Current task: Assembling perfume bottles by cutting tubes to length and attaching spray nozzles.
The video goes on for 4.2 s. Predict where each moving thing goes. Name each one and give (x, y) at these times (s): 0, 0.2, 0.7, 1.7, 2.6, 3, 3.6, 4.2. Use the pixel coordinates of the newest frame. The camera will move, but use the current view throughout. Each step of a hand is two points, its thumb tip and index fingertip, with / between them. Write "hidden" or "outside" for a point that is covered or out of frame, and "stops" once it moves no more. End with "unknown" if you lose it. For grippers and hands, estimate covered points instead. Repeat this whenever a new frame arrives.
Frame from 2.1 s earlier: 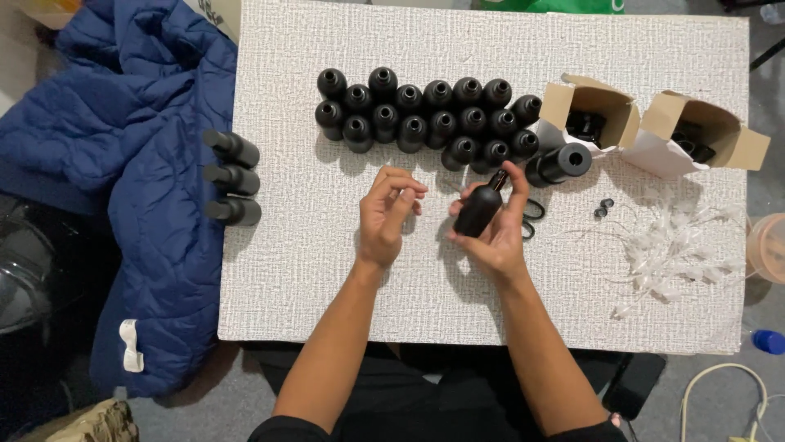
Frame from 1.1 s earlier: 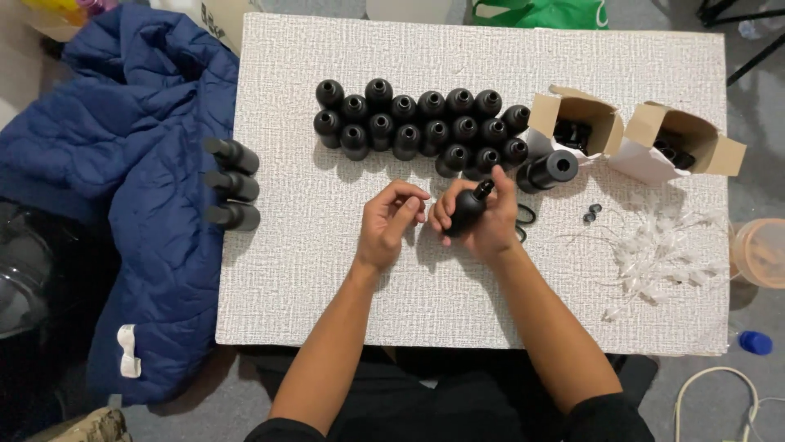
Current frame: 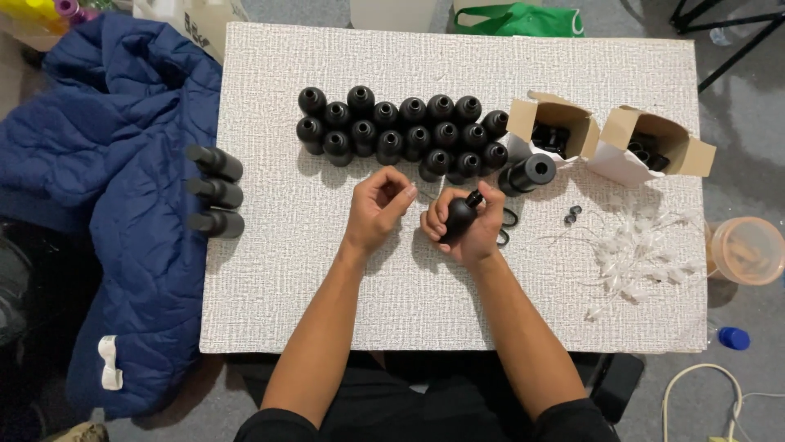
left hand: (416, 189)/(411, 197) (417, 189)/(412, 196) (417, 190)/(413, 195) (416, 190)/(411, 191) (418, 200)/(416, 197) (421, 202)/(419, 199) (434, 211)/(434, 184) (439, 220)/(436, 190)
right hand: (489, 180)/(447, 217) (484, 182)/(446, 217) (486, 175)/(446, 214) (490, 180)/(452, 224) (502, 179)/(452, 225) (501, 177)/(449, 221) (488, 174)/(430, 209) (471, 181)/(437, 218)

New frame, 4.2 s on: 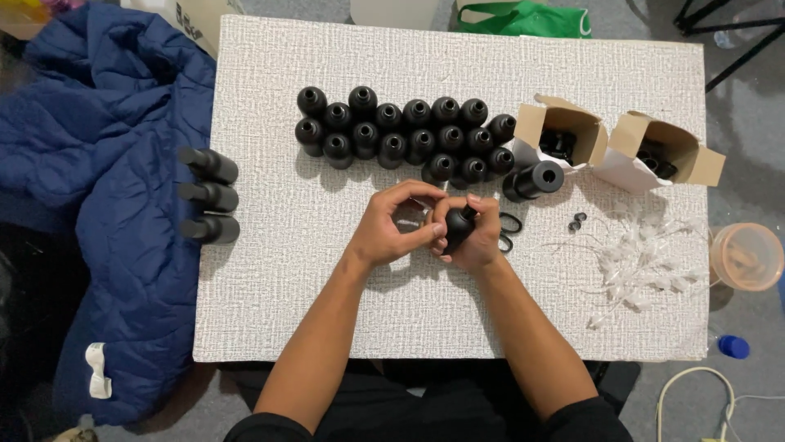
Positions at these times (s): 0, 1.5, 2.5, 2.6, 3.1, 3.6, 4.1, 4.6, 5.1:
matte black perfume bottle: (459, 227) (414, 212) (414, 217) (413, 216) (415, 216) (414, 214) (415, 217) (419, 214) (423, 211)
small black bottle cap: hidden hidden hidden hidden (604, 184) (471, 197) (461, 206) (458, 202) (462, 210)
left hand: (446, 231)/(444, 200) (437, 217)/(423, 196) (415, 224)/(429, 196) (415, 222)/(428, 195) (421, 219)/(430, 199) (415, 210)/(425, 195) (420, 208)/(431, 199) (443, 225)/(437, 192) (447, 231)/(436, 197)
right hand: (479, 190)/(443, 227) (471, 196)/(412, 208) (677, 189)/(662, 164) (676, 185)/(667, 166) (604, 198)/(616, 187) (471, 205)/(478, 189) (471, 206)/(472, 192) (462, 213)/(455, 205) (453, 213)/(448, 202)

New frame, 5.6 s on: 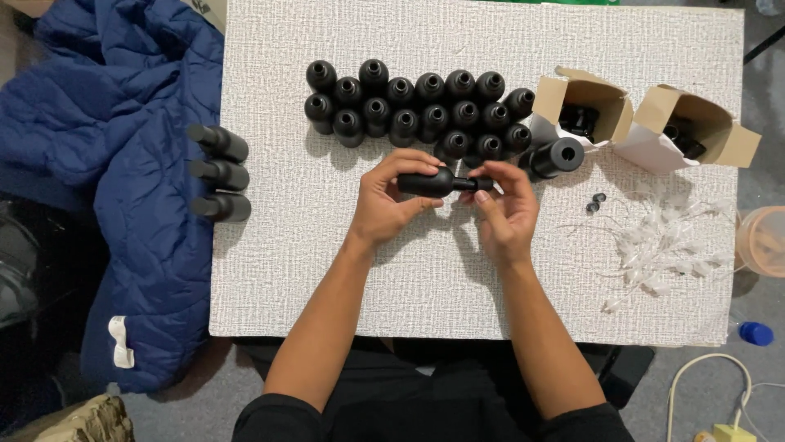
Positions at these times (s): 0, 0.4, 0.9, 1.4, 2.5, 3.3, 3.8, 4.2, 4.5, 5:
matte black perfume bottle: (430, 183) (430, 188) (432, 198) (436, 215) (435, 221) (433, 222) (435, 206) (439, 205) stops
small black bottle cap: (482, 184) (469, 183) (461, 176) (453, 179) (449, 186) (446, 191) (438, 175) (437, 173) (447, 171) (447, 174)
left hand: (452, 206)/(438, 175) (450, 208)/(438, 180) (450, 205)/(440, 167) (445, 198)/(452, 162) (439, 206)/(452, 171) (436, 203)/(450, 178) (443, 193)/(436, 158) (447, 194)/(434, 157) (438, 188)/(437, 157) (450, 200)/(441, 160)
right hand: (481, 189)/(488, 162) (479, 189)/(487, 174) (447, 208)/(470, 160) (415, 234)/(462, 163) (414, 235)/(456, 170) (413, 236)/(452, 175) (426, 230)/(465, 164) (424, 233)/(452, 171) (418, 229)/(455, 170) (420, 227)/(461, 171)

